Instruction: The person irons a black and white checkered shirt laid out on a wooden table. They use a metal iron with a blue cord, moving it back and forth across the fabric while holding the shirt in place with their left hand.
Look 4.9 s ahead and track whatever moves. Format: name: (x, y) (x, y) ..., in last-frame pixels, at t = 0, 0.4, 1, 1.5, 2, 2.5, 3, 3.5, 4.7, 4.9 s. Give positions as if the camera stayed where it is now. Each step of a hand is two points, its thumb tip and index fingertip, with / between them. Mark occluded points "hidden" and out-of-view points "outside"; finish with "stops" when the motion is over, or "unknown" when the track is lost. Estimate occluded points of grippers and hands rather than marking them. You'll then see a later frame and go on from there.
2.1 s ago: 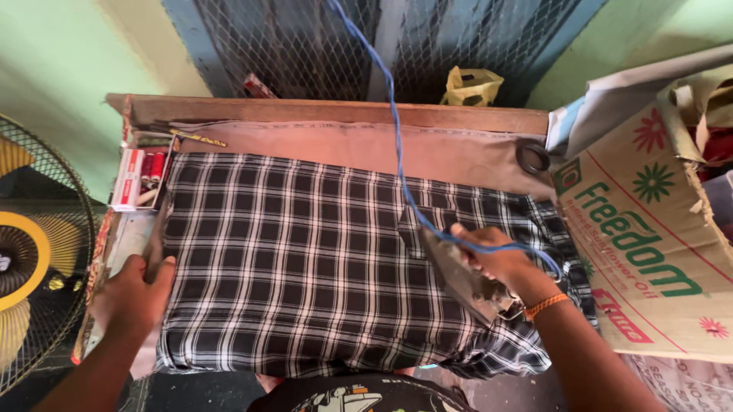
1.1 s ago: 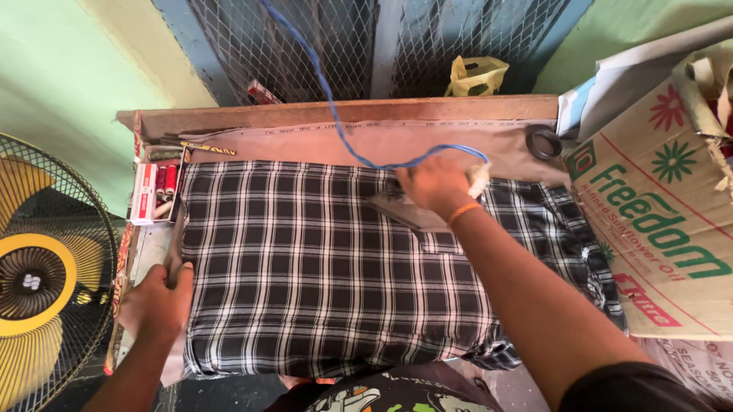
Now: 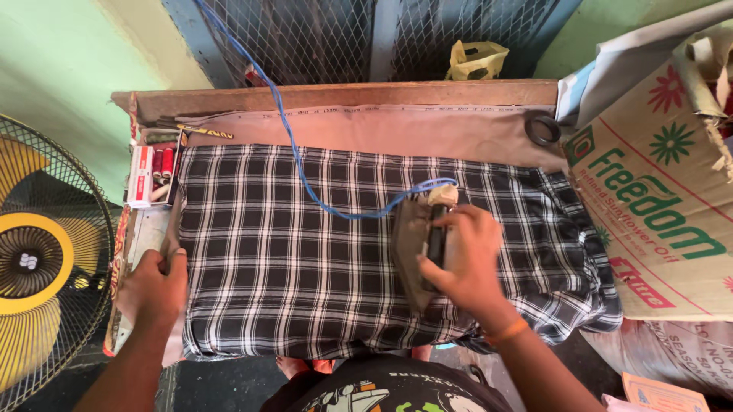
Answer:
metal iron with blue cord: (424, 246) (457, 248) (499, 220) (473, 225) (322, 203) (293, 196) (306, 199) (289, 223) (280, 218) (305, 189)
left hand: (182, 254)/(167, 268) (179, 253)/(165, 268) (182, 256)/(169, 269) (183, 260)/(170, 276) (181, 262)/(171, 275) (145, 295)/(129, 299) (344, 180)/(316, 164) (308, 217)/(290, 209) (310, 188)/(290, 205) (333, 159)/(315, 173)
right hand: (424, 260)/(439, 224) (476, 277)/(500, 236) (522, 223)/(515, 203) (481, 231)/(471, 221) (304, 208)/(288, 183) (360, 193)/(371, 174) (566, 262)/(571, 257) (560, 255)/(577, 256) (563, 249)/(578, 261) (567, 249)/(581, 259)

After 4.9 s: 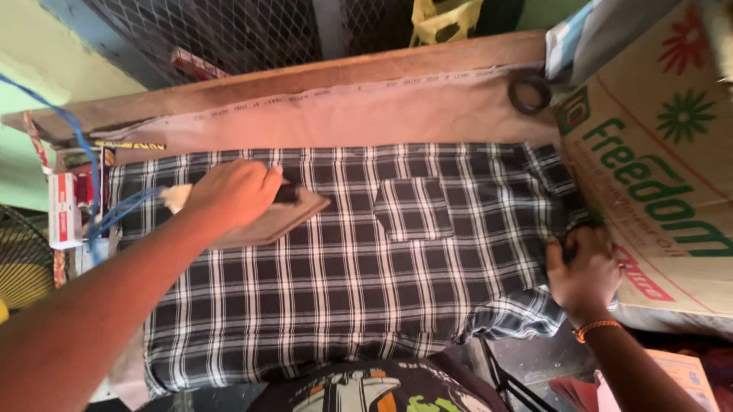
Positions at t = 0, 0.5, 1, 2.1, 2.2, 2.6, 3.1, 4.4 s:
metal iron with blue cord: (252, 209) (290, 179) (306, 237) (318, 281) (314, 261) (307, 192) (317, 138) (325, 164)
left hand: (275, 174)/(260, 190) (307, 135)/(298, 151) (331, 207)/(317, 221) (349, 264)/(328, 284) (348, 246)/(326, 269) (344, 165)/(320, 182) (340, 94)/(325, 113) (345, 122)/(331, 138)

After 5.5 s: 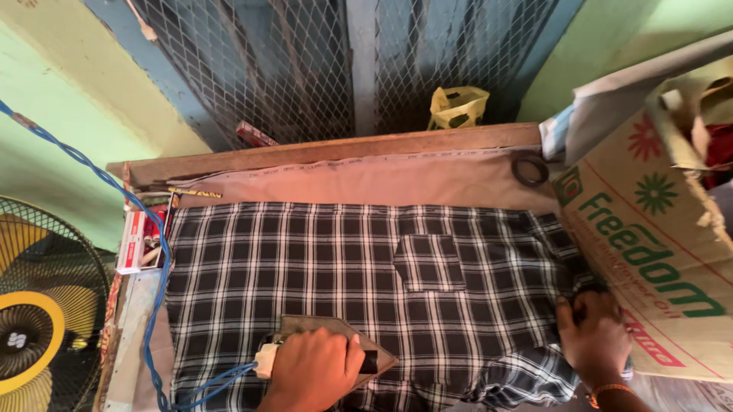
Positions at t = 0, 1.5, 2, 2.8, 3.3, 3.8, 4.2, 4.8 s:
metal iron with blue cord: (329, 355) (331, 215) (323, 222) (350, 298) (327, 345) (282, 374) (281, 356) (275, 265)
left hand: (356, 339)/(330, 372) (352, 182)/(343, 193) (331, 184)/(326, 196) (378, 300)/(352, 301) (351, 355)/(326, 368) (302, 358)/(285, 390) (302, 338)/(287, 363) (296, 237)/(282, 261)

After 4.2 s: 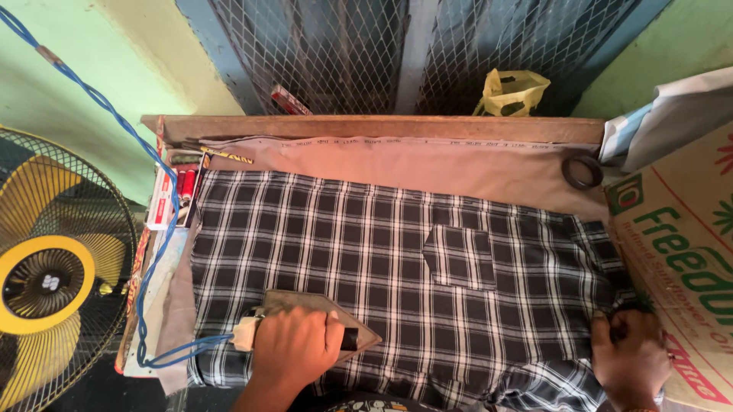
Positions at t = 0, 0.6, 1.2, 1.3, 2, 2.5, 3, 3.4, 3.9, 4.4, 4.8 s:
metal iron with blue cord: (312, 331) (312, 239) (324, 176) (323, 173) (289, 198) (270, 329) (252, 339) (251, 321) (253, 265) (262, 212) (269, 213)
left hand: (334, 316)/(316, 337) (337, 214)/(319, 236) (342, 144)/(325, 159) (341, 141)/(325, 157) (301, 157)/(289, 172) (282, 302)/(271, 315) (272, 314)/(260, 335) (265, 288)/(256, 312) (259, 226)/(253, 249) (268, 171)/(258, 191) (279, 177)/(269, 193)

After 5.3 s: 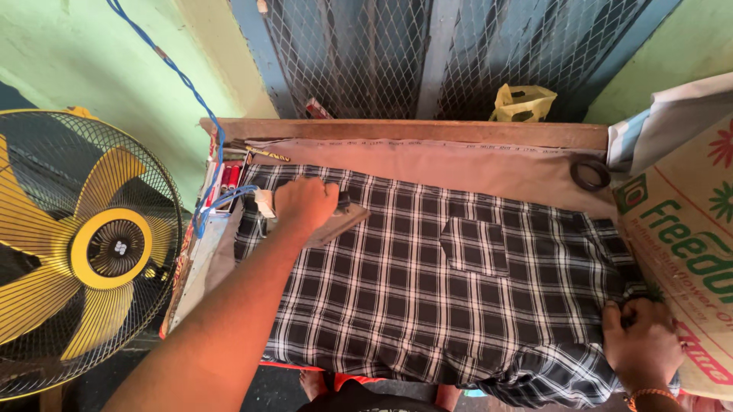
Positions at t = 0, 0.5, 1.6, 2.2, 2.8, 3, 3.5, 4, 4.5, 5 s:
metal iron with blue cord: (313, 215) (351, 260) (463, 305) (523, 304) (520, 310) (498, 310) (425, 284) (429, 279) (457, 265) (498, 246)
left hand: (328, 183)/(318, 195) (372, 234)/(358, 247) (502, 294)/(481, 306) (579, 288)/(553, 310) (601, 334)/(538, 317) (576, 336)/(516, 321) (483, 284)/(440, 286) (491, 282)/(444, 284) (519, 285)/(474, 278) (563, 272)/(516, 254)
right hand: (611, 306)/(628, 323) (613, 305)/(629, 321) (607, 299)/(621, 307) (651, 305)/(644, 312) (639, 306)/(639, 320) (634, 305)/(637, 316) (623, 308)/(629, 319) (628, 307)/(632, 321) (629, 305)/(637, 317) (634, 304)/(642, 320)

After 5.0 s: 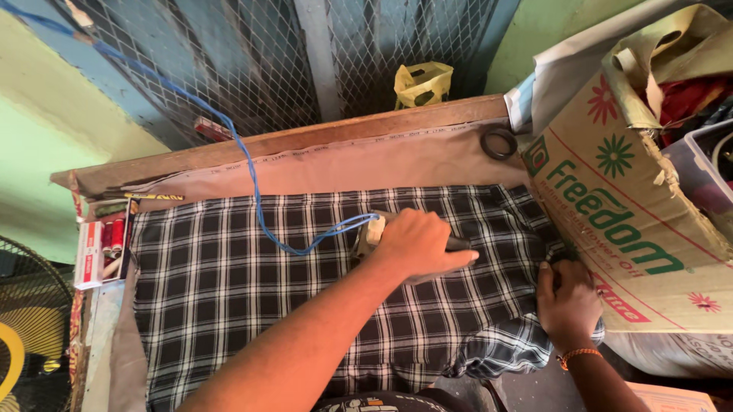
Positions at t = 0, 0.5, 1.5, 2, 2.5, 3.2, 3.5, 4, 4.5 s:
metal iron with blue cord: (412, 245) (429, 220) (451, 191) (438, 202) (365, 208) (270, 219) (252, 234) (250, 285) (278, 320)
left hand: (474, 259)/(432, 247) (491, 217)/(445, 217) (506, 188)/(461, 182) (487, 205)/(450, 193) (413, 200)/(377, 189) (310, 206)/(286, 204) (295, 213)/(265, 215) (293, 256)/(262, 271) (330, 314)/(307, 311)

